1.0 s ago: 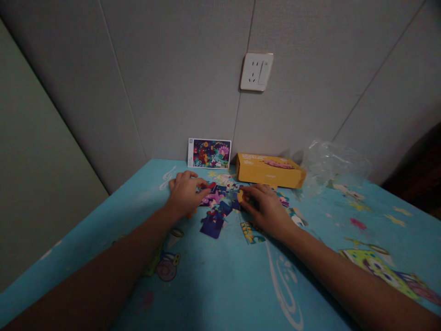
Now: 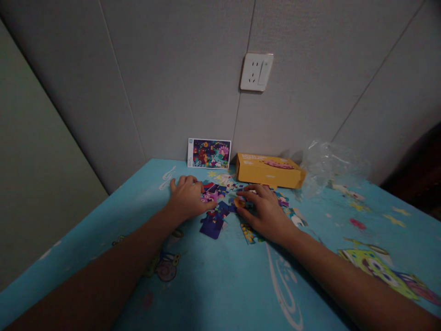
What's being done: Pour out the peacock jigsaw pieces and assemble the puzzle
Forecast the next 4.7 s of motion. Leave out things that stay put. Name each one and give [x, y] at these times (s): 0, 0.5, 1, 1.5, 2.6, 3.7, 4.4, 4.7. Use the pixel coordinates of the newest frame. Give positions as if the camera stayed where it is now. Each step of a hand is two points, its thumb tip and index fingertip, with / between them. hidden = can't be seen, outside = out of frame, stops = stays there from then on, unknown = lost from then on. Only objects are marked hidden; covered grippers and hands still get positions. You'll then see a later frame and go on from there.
pink puzzle piece with peacock face: [213, 197] [213, 197] [217, 195] [225, 214] [223, 264] stops
dark purple corner puzzle piece: [212, 225] [212, 225] [215, 217] [215, 220] [223, 208] [217, 199] stops
red puzzle piece with teal edge: hidden hidden hidden [179, 194] [179, 194] hidden [198, 187] [200, 182]
left hand: [217, 203]/[203, 193] [217, 201]/[204, 191] [214, 194]/[209, 186] [225, 201]/[224, 201] [217, 208]/[226, 204] [199, 181]/[195, 175] [204, 190]/[195, 178] [205, 186]/[202, 173]
right hand: [239, 206]/[236, 195] [231, 236]/[220, 217] [230, 235]/[221, 215] [239, 213]/[230, 214] [239, 224]/[233, 212] [247, 204]/[241, 191] [251, 202]/[244, 193] [250, 203]/[243, 195]

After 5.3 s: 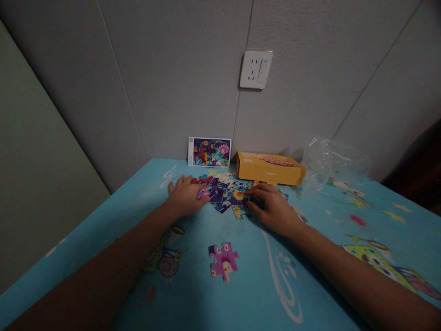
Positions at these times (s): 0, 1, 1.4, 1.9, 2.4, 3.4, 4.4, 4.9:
blue puzzle piece with orange circle: [238, 195] [233, 194] [228, 194] hidden hidden hidden hidden hidden
teal patterned puzzle piece: hidden hidden hidden hidden [229, 187] hidden [206, 171] [201, 183]
red puzzle piece with teal edge: [202, 181] [187, 186] stops
left hand: [208, 196]/[207, 184] [227, 214]/[229, 181] [218, 195]/[223, 185] [205, 199]/[223, 188] [224, 192]/[227, 185] [229, 197]/[222, 192] [201, 173]/[204, 172] [201, 178]/[203, 178]
right hand: [249, 202]/[243, 196] [237, 207]/[240, 197] [235, 209]/[238, 189] [243, 199]/[245, 187] [236, 209]/[236, 184] [256, 188]/[249, 183] [234, 211]/[228, 191] [222, 239]/[213, 210]

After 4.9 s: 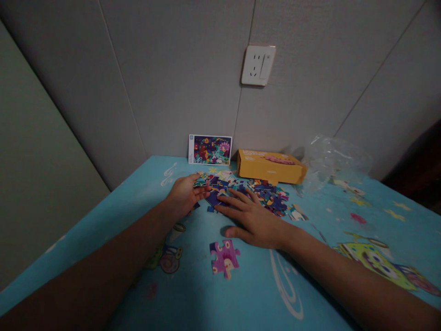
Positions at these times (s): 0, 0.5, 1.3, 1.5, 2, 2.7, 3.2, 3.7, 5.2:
dark purple corner puzzle piece: [214, 199] [219, 200] [222, 204] [224, 198] [193, 174] [206, 178] [216, 183] hidden hidden
teal patterned puzzle piece: [201, 180] [203, 182] [210, 187] [205, 184] hidden hidden hidden hidden hidden
navy patterned puzzle piece: hidden hidden hidden [216, 209] [217, 204] [222, 206] [222, 203] [224, 198] [224, 197]
left hand: [201, 176]/[204, 176] [203, 176]/[207, 177] [213, 182]/[215, 182] [205, 178]/[205, 172] [198, 174]/[196, 168] [212, 180]/[213, 175] [225, 195]/[219, 178] [226, 186]/[232, 187] [224, 191]/[225, 188]
right hand: [223, 236]/[214, 207] [227, 217]/[223, 204] [229, 215]/[230, 210] [231, 209]/[233, 203] [223, 233]/[215, 212] [229, 218]/[227, 210] [228, 215]/[225, 198] [232, 209]/[225, 195] [234, 213]/[230, 204]

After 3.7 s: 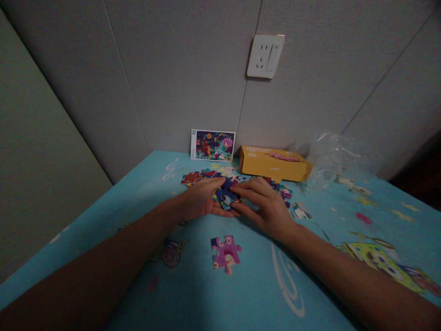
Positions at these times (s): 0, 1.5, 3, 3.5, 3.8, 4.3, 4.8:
red puzzle piece with blue tabs: hidden hidden [194, 177] [194, 176] [193, 178] [235, 188] [247, 185]
red puzzle piece with teal edge: [190, 178] [190, 178] hidden hidden hidden [226, 186] [215, 169]
left hand: [228, 182]/[234, 183] [226, 187]/[227, 184] [198, 182]/[195, 179] [199, 183]/[190, 168] [197, 182]/[188, 171] [233, 196]/[237, 174] [223, 178]/[218, 157]
right hand: [235, 205]/[228, 191] [236, 209]/[233, 200] [268, 179]/[268, 172] [262, 179]/[259, 175] [261, 180]/[258, 177] [243, 190]/[242, 194] [252, 182]/[254, 197]

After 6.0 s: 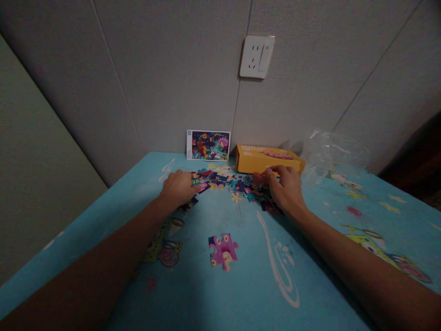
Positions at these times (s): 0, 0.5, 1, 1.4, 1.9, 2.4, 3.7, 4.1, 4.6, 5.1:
pink puzzle piece with dark edge: [203, 188] [203, 188] [203, 188] [203, 188] [203, 188] [203, 188] [203, 188] [201, 185] [234, 198] [243, 194]
teal puzzle piece with yellow leaves: hidden [200, 175] [235, 187] [261, 177] hidden hidden hidden hidden hidden hidden
dark blue puzzle piece with orange marks: [188, 203] [188, 203] [191, 200] [193, 197] [203, 198] [261, 173] hidden hidden hidden hidden
dark blue edge puzzle piece: hidden hidden hidden hidden hidden hidden [260, 167] [255, 176] stops
left hand: [202, 186]/[195, 180] [208, 168]/[202, 167] [227, 185]/[225, 180] [200, 217]/[196, 188] [213, 198]/[209, 190] [209, 194]/[198, 184] [200, 172]/[198, 166] [204, 190]/[194, 184] [230, 199]/[222, 196] [219, 256]/[226, 231]
right hand: [269, 170]/[267, 172] [250, 181]/[246, 185] [245, 187]/[243, 195] [268, 174]/[270, 178] [246, 183]/[245, 183] [265, 172]/[265, 180] [267, 170]/[269, 176] [267, 172]/[273, 176] [236, 196]/[240, 208] [244, 188]/[258, 203]

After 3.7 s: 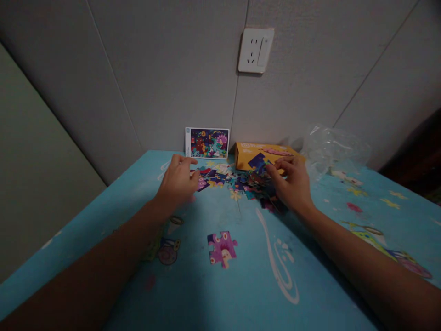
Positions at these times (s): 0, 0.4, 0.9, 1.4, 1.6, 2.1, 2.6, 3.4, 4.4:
pink puzzle piece with dark edge: [202, 185] [200, 183] [232, 195] [242, 191] [242, 191] [246, 246] stops
dark blue edge puzzle piece: [259, 164] [254, 173] stops
left hand: [199, 170]/[197, 164] [203, 188]/[193, 182] [229, 196]/[220, 193] [218, 253]/[225, 228] [213, 256]/[225, 231] [214, 246]/[219, 232] stops
right hand: [267, 167]/[268, 173] [266, 169]/[272, 173] [235, 193]/[239, 205] [243, 185]/[257, 200] [244, 184]/[258, 200] [239, 233]/[263, 237] [239, 236]/[259, 242] [238, 236]/[263, 238] [239, 236]/[263, 239]

